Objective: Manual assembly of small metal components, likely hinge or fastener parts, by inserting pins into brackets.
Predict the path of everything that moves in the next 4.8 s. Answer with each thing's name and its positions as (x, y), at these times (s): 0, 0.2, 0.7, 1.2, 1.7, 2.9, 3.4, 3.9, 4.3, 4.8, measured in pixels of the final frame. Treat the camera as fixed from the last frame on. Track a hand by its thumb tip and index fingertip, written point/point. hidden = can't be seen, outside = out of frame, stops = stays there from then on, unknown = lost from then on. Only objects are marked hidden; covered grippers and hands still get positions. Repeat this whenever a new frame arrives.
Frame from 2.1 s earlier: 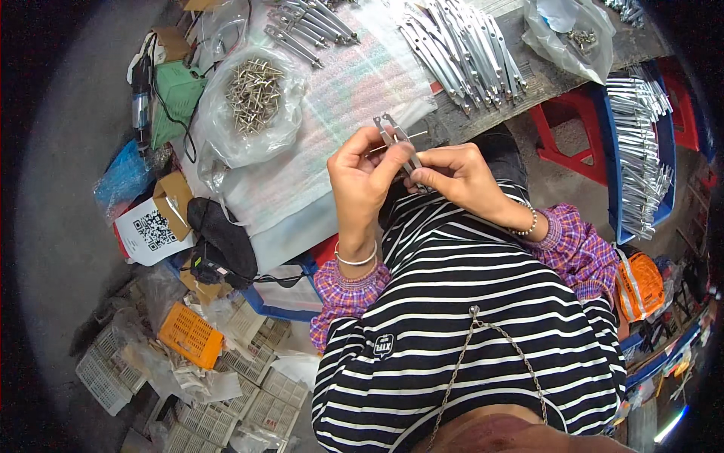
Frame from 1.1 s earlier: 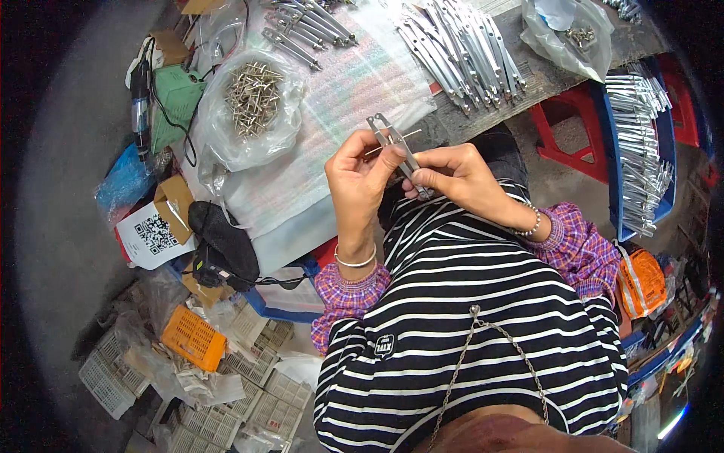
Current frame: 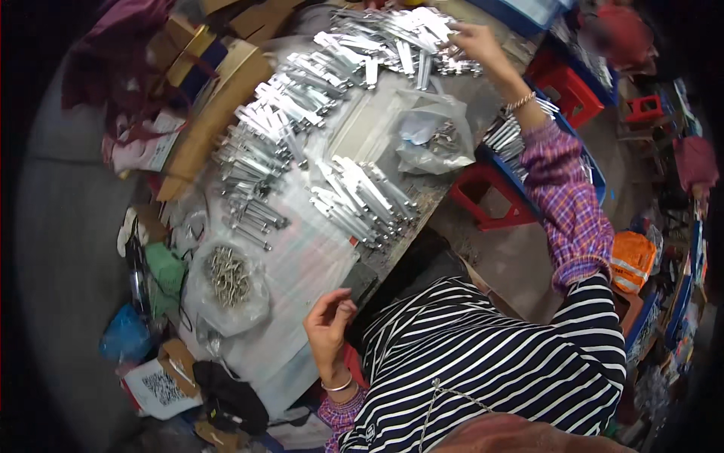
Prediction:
flat metal compass leg: hidden hidden hidden hidden hidden (169, 352) (214, 325) (215, 325) (214, 327) (217, 343)
left hand: (347, 301)/(347, 290) (364, 303)/(363, 291) (302, 315)/(297, 302) (172, 353)/(170, 360) (173, 354)/(166, 355) (176, 348)/(169, 343) (219, 321)/(210, 319) (218, 320)/(210, 319) (216, 325)/(209, 321) (222, 340)/(214, 339)
right hand: (452, 37)/(447, 28) (459, 17)/(456, 13) (471, 44)/(462, 32) (439, 219)/(426, 208) (395, 286)/(382, 281) (329, 301)/(322, 302) (326, 294)/(315, 293) (324, 299)/(322, 298) (325, 296)/(318, 292) (319, 295)/(316, 288)

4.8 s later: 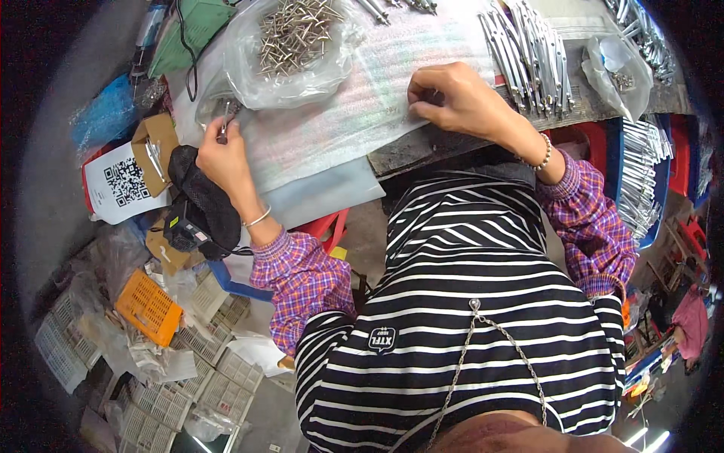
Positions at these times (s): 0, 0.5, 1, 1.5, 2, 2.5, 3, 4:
flat metal compass leg: (224, 125) (267, 135) (304, 124) (381, 105) (391, 111) (398, 118) (407, 122) (421, 135)
small metal pivot pin: hidden hidden hidden (418, 113) (428, 112) (435, 117) (433, 118) hidden
left hand: (233, 122)/(223, 118) (288, 129)/(282, 126) (331, 115)/(331, 103) (413, 114)/(410, 101) (426, 119)/(421, 105) (431, 123)/(426, 111) (423, 127)/(425, 112) (418, 137)/(425, 114)
right hand: (419, 106)/(419, 97) (373, 130)/(383, 124) (395, 129)/(381, 127) (454, 101)/(441, 104) (451, 110)/(435, 107) (447, 116)/(431, 116) (446, 116)/(434, 122) (437, 143)/(435, 121)

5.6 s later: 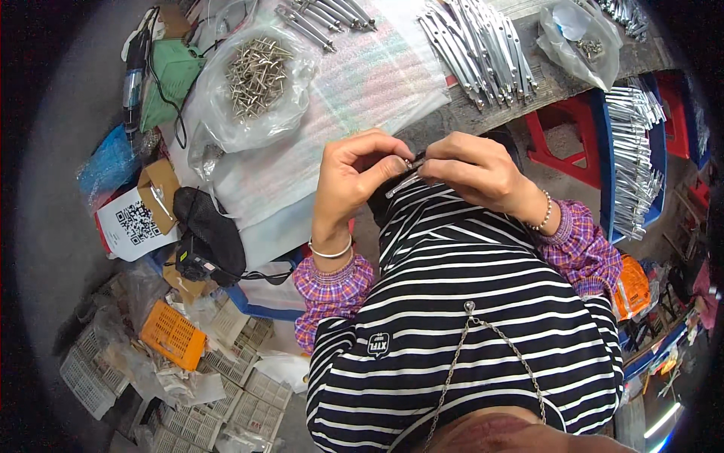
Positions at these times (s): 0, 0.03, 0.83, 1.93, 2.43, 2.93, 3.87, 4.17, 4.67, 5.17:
flat metal compass leg: (407, 181) (407, 181) (407, 181) (399, 172) (395, 169) (394, 168) (336, 195) (330, 178) (356, 175) (361, 179)
small metal pivot pin: (407, 163) (407, 163) (411, 172) (405, 167) (399, 163) (396, 164) (325, 185) (319, 172) (350, 170) (353, 176)
left hand: (403, 164)/(408, 157) (403, 165)/(408, 158) (406, 170)/(410, 165) (405, 179)/(401, 158) (401, 175)/(395, 160) (391, 172)/(389, 161) (323, 190)/(323, 177) (321, 176)/(320, 165) (356, 173)/(346, 161) (358, 176)/(351, 167)
right hand: (442, 177)/(425, 166) (442, 177)/(426, 166) (430, 181)/(432, 160) (425, 175)/(427, 162) (417, 173)/(420, 162) (407, 176)/(408, 165) (276, 65)/(265, 61) (317, 107)/(307, 95) (388, 191)/(377, 173) (391, 194)/(379, 175)

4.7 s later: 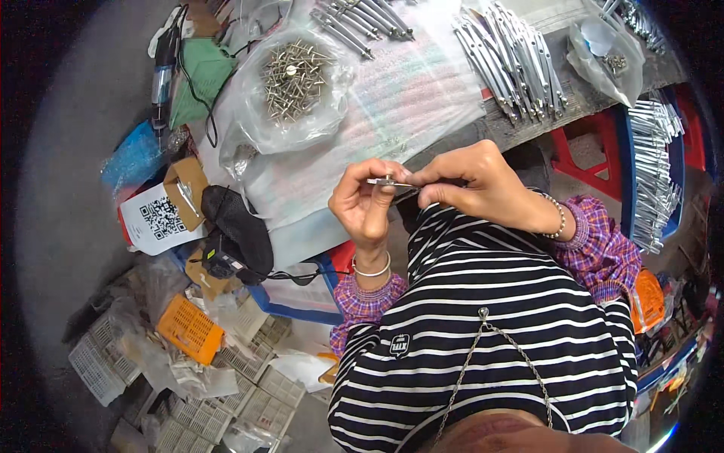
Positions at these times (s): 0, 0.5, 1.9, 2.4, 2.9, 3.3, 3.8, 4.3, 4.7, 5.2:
flat metal compass leg: (394, 183) (399, 188) (365, 174) (371, 173) (376, 164) (363, 146) (426, 174) (508, 160) (582, 42) (579, 53)
flat metal compass leg: hidden hidden (478, 60) (526, 133) (505, 175) (490, 168) (448, 148) (536, 167) (548, 158) (543, 151)
left hand: (394, 182)/(384, 170) (396, 185)/(389, 175) (372, 170)/(370, 158) (381, 163)/(391, 154) (377, 155)/(383, 147) (366, 141)/(371, 132) (418, 161)/(429, 152) (516, 158)/(522, 152) (596, 62)/(596, 55) (590, 63)/(588, 59)
right hand: (425, 201)/(415, 183) (427, 203)/(417, 185) (480, 64)/(472, 42) (519, 121)/(502, 100) (500, 172)/(485, 163) (484, 182)/(475, 175) (442, 162)/(438, 167) (519, 159)/(510, 158) (539, 169)/(528, 162) (530, 166)/(522, 159)

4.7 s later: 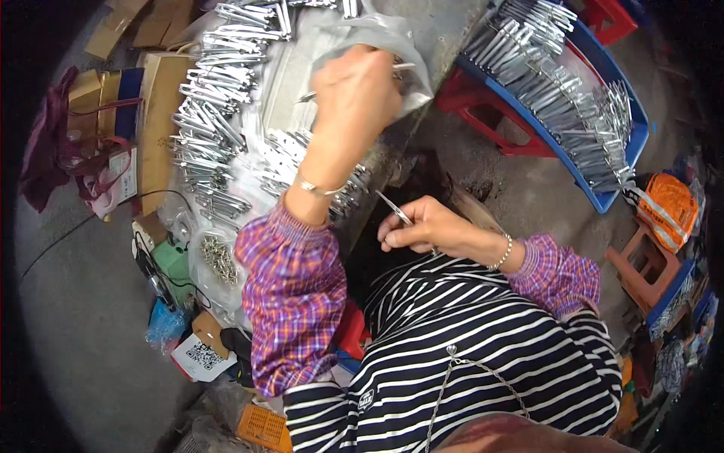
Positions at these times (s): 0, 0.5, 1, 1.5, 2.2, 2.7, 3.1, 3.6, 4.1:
flat metal compass leg: (356, 80) (373, 86) (369, 82) (368, 81) (320, 136) (305, 253) (300, 259) stops
flat metal compass leg: (404, 219) (398, 214) (401, 216) (405, 218) (403, 201) (355, 224) (347, 221) stops
left hand: (387, 82)/(383, 73) (391, 82)/(387, 80) (388, 81)/(388, 74) (390, 79)/(391, 75) (344, 143)/(341, 129) (328, 253)/(323, 244) (320, 252)/(312, 249) stops
right hand: (392, 240)/(384, 238) (384, 242)/(380, 237) (385, 243)/(377, 236) (387, 243)/(381, 237) (378, 228)/(372, 221) (340, 247)/(337, 238) (329, 248)/(326, 238) (328, 250)/(323, 234) (323, 251)/(321, 236)

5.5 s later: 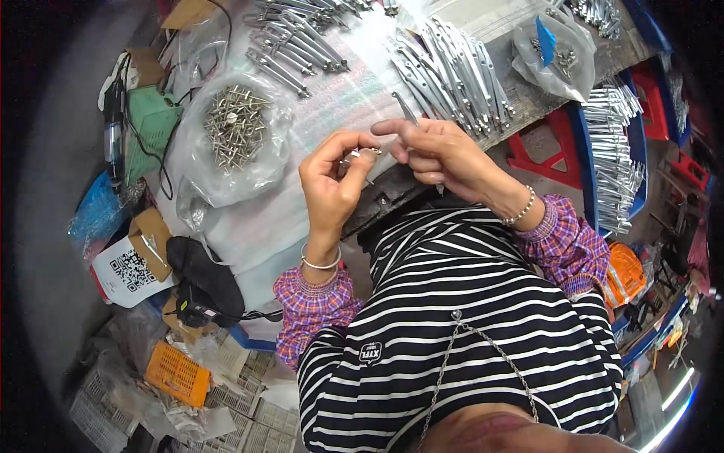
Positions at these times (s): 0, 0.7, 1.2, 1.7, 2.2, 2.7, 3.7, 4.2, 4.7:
flat metal compass leg: (347, 160) (353, 168) (362, 168) (370, 168) (375, 181) (368, 177) (340, 162) (363, 169) (372, 174)
flat metal compass leg: (417, 136) (412, 165) (413, 155) (420, 174) (411, 165) (411, 169) (419, 173) (420, 168) (422, 165)
threaded rod with thumbwheel: (371, 151) (376, 148) (386, 145) (387, 148) (393, 159) (394, 159) (395, 165) (395, 159) (401, 165)
left hand: (369, 151)/(372, 145) (372, 148)/(370, 144) (378, 149)/(374, 144) (381, 149)/(379, 142) (381, 158)/(382, 148) (388, 162)/(383, 157) (374, 162)/(366, 141) (391, 163)/(388, 150) (393, 171)/(388, 156)
right hand: (403, 132)/(379, 136) (410, 143)/(393, 148) (417, 137)/(405, 141) (411, 145)/(394, 155) (412, 145)/(392, 151) (411, 152)/(398, 158) (414, 162)/(403, 162) (422, 156)/(407, 151) (423, 155)/(411, 149)

